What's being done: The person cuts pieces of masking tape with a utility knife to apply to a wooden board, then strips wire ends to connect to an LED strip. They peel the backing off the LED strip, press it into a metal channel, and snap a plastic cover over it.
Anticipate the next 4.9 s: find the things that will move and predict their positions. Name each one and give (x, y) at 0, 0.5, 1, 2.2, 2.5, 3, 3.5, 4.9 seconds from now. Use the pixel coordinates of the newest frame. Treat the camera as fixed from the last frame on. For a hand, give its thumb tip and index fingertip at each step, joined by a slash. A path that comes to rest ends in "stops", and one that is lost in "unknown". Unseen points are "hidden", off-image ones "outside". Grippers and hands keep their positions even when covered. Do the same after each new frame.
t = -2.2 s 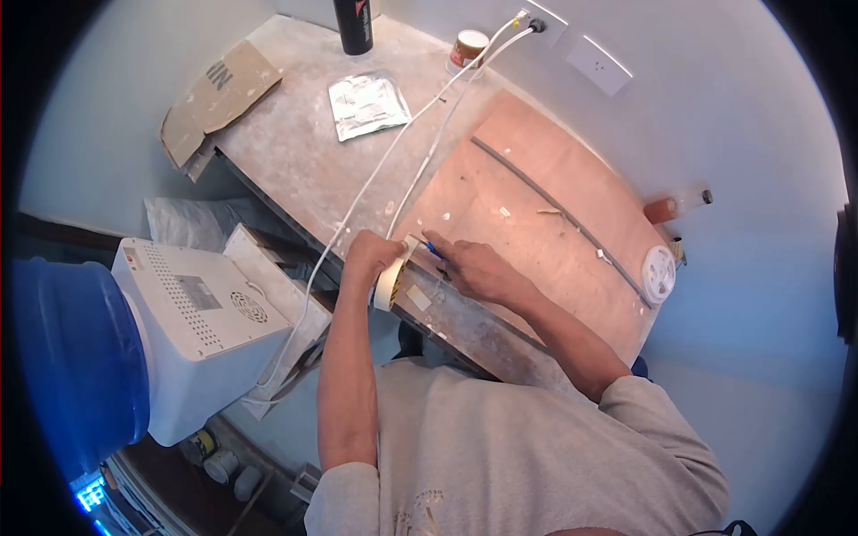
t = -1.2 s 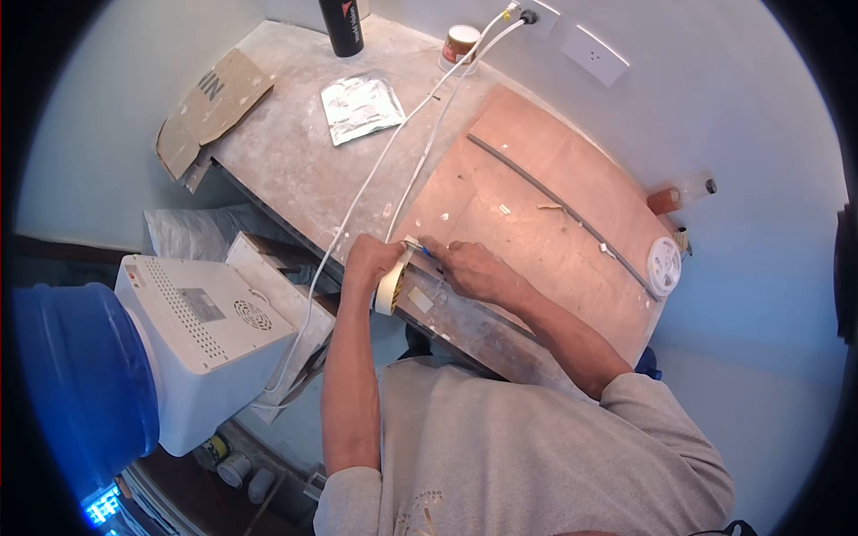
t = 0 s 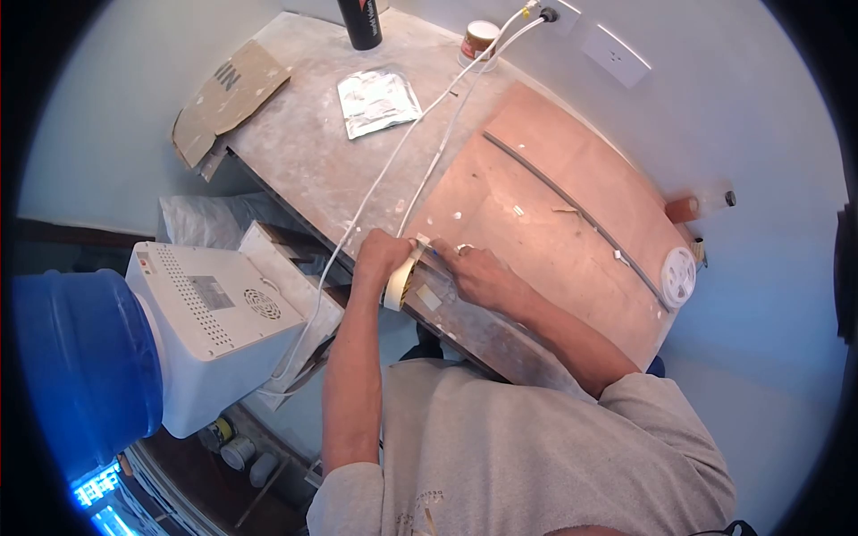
masking tape roll: (399, 284) (401, 285) (402, 282) (383, 310) (385, 305) (390, 306) (396, 294) (399, 284)
blue and black utility knife: (445, 260) (429, 269) (417, 278) (396, 289) (396, 289) (396, 289) (396, 289) (434, 266)
left hand: (411, 240)/(388, 244) (413, 239)/(389, 243) (413, 240)/(392, 245) (393, 272)/(392, 273) (394, 268)/(393, 271) (400, 268)/(397, 271) (403, 256)/(396, 260) (408, 247)/(401, 252)
right hand: (459, 267)/(439, 234) (468, 271)/(447, 241) (488, 264)/(466, 232) (425, 226)/(424, 219) (427, 224)/(424, 212) (425, 209)/(426, 205) (435, 220)/(441, 209) (458, 271)/(438, 240)

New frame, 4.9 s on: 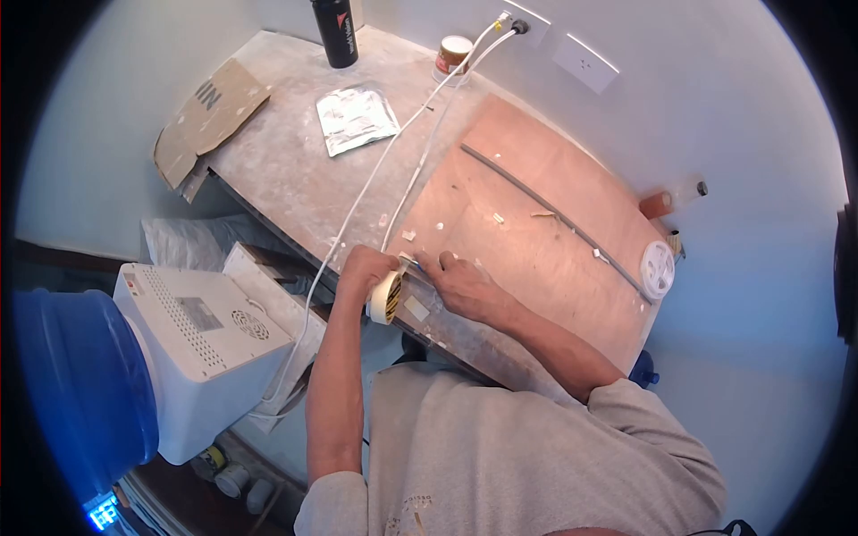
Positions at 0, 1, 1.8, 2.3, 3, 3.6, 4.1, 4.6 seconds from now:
masking tape roll: (386, 297) (387, 297) (387, 297) (385, 302) (361, 325) (373, 319) (426, 332) (405, 338)
blue and black utility knife: (428, 271) (429, 274) (430, 280) (479, 255) (493, 266) stops
left hand: (392, 261)/(386, 265) (392, 258)/(382, 265) (389, 257)/(379, 263) (394, 262)/(386, 266) (372, 285)/(373, 293) (384, 282)/(386, 290) (447, 299)/(443, 301) (419, 299)/(417, 305)
right hand: (444, 280)/(423, 250) (440, 284)/(425, 257) (447, 288)/(433, 266) (478, 255)/(474, 227) (439, 217)/(437, 211) (464, 167)/(476, 163) (454, 293)/(462, 292) (438, 284)/(447, 284)

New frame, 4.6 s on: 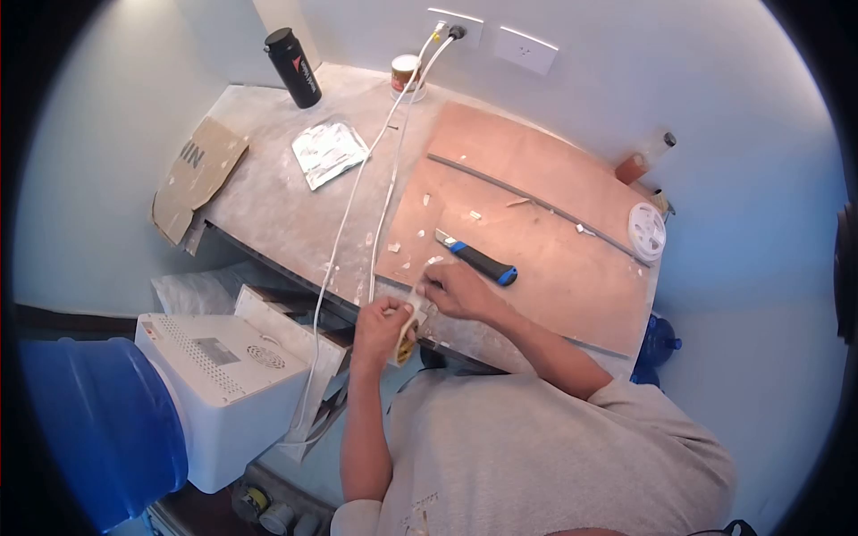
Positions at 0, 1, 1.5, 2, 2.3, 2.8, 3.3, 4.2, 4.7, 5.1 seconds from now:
masking tape roll: (404, 342) (375, 309) (374, 308) (376, 308) (378, 307) (376, 306) (383, 334) (431, 352) (429, 344) (432, 360)
blue and black utility knife: (479, 260) (403, 279) hidden hidden hidden (422, 284) (490, 250) stops
left hand: (410, 302)/(410, 309) (378, 264)/(364, 275) (380, 264)/(364, 275) (367, 269)/(364, 273) (369, 272)/(369, 275) (369, 266)/(365, 272) (395, 290)/(394, 299) (423, 320)/(431, 314) (430, 329)/(436, 309) (430, 342)/(438, 326)
right hand: (424, 285)/(434, 284) (405, 281)/(407, 274) (399, 277)/(402, 270) (398, 277)/(400, 271) (400, 282)/(403, 277) (427, 280)/(422, 271) (416, 277)/(413, 245) (532, 287)/(535, 277) (597, 255)/(590, 233) (600, 243)/(600, 246)

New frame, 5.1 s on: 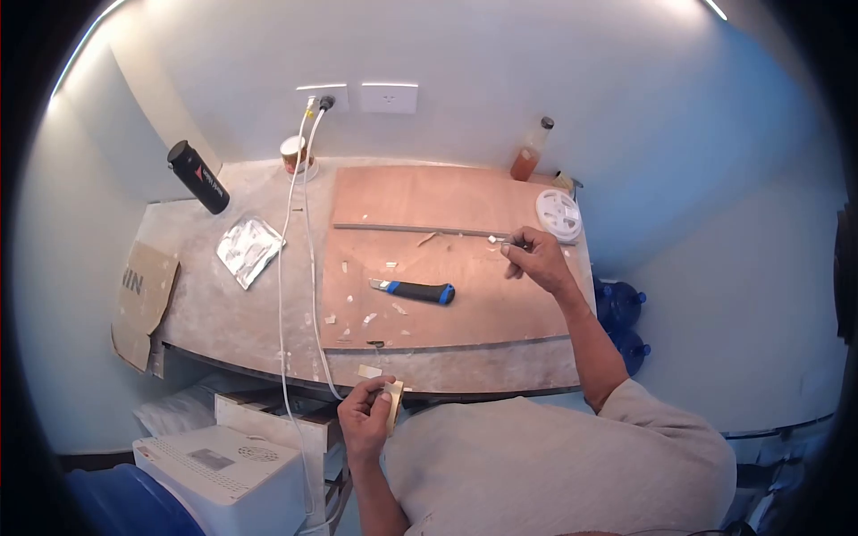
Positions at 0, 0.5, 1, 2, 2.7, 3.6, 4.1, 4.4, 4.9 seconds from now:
masking tape roll: (393, 405) (389, 407) (419, 381) (459, 489) (456, 461) (421, 384) stops
left hand: (384, 390)/(387, 374) (381, 392)/(384, 377) (423, 380)/(416, 353) (447, 477)/(447, 476) (437, 444)/(439, 442) (412, 351)/(413, 357) (409, 341)/(415, 349) stops
right hand: (506, 245)/(508, 248) (513, 246)/(503, 238) (431, 362)/(427, 351) (451, 360)/(441, 331) (449, 419)/(423, 405) (422, 338)/(427, 332) (413, 328)/(420, 321) (420, 324)/(428, 315) (425, 301)/(421, 287)

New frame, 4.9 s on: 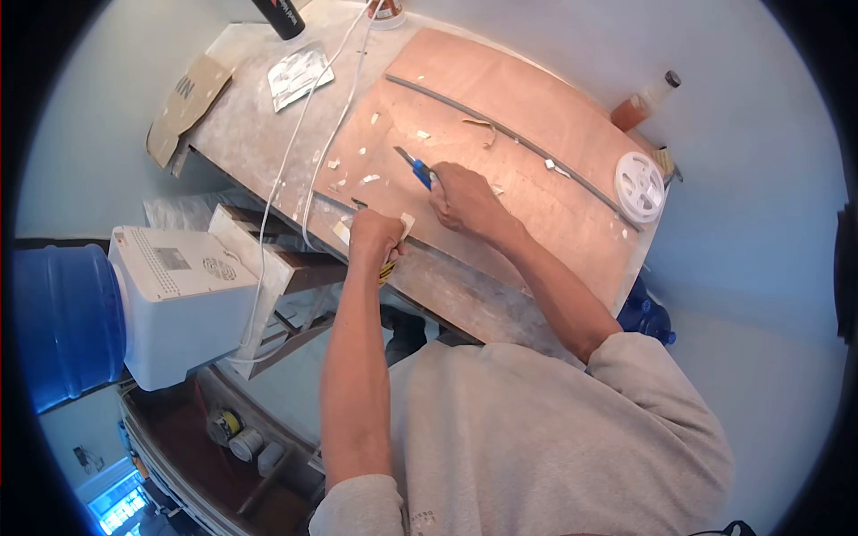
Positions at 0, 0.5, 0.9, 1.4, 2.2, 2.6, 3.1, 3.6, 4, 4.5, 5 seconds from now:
masking tape roll: (386, 267) (386, 266) (386, 265) (385, 267) (387, 263) (384, 273) (371, 306) (377, 303) (398, 284) (403, 277) (407, 276)
blue and black utility knife: (432, 182) (434, 237) (433, 235) (439, 237) (446, 248) (491, 246) (505, 270) (505, 270) (505, 270) (505, 270) (458, 256)
left hand: (395, 219)/(399, 229) (402, 215)/(399, 233) (400, 216)/(400, 232) (396, 218)/(398, 229) (394, 218)/(399, 227) (392, 234)/(396, 238) (382, 262)/(381, 269) (384, 257)/(387, 265) (408, 237)/(412, 246) (409, 232)/(413, 242) (407, 230)/(414, 237)
right hand: (429, 186)/(434, 170) (447, 246)/(429, 211) (445, 245)/(428, 213) (449, 246)/(434, 219) (461, 254)/(444, 226) (502, 249)/(493, 214) (424, 244)/(425, 229) (500, 173)/(499, 168) (422, 238)/(426, 231) (447, 218)/(457, 202) (459, 251)/(457, 235)

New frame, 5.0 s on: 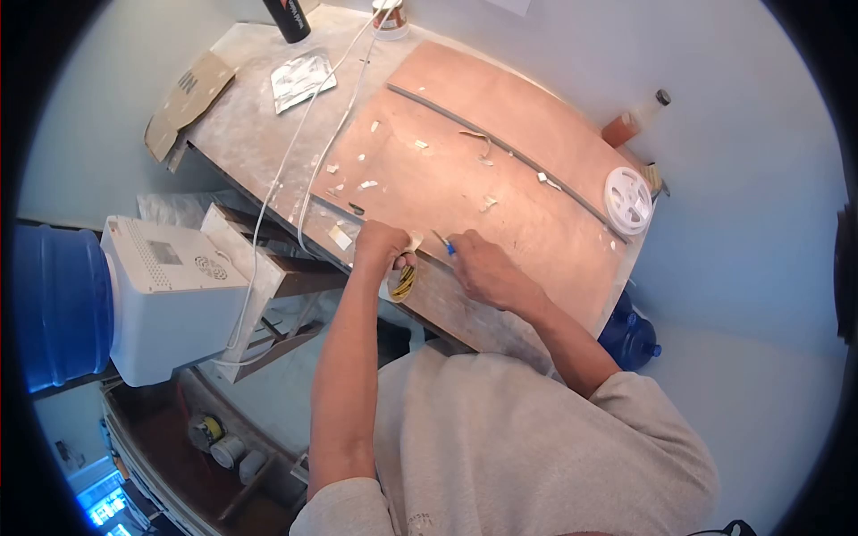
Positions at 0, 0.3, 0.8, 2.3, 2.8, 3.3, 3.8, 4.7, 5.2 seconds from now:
blue and black utility knife: (459, 256) (443, 256) (506, 259) (506, 278) (510, 256) (514, 235) (511, 222) (434, 242) (434, 242)
right hand: (454, 258)/(452, 242) (435, 256)/(436, 242) (481, 227)/(468, 224) (459, 233)/(455, 224) (418, 224)/(418, 218) (486, 184)/(494, 161) (510, 226)/(508, 207) (437, 253)/(430, 237) (436, 254)/(428, 235)

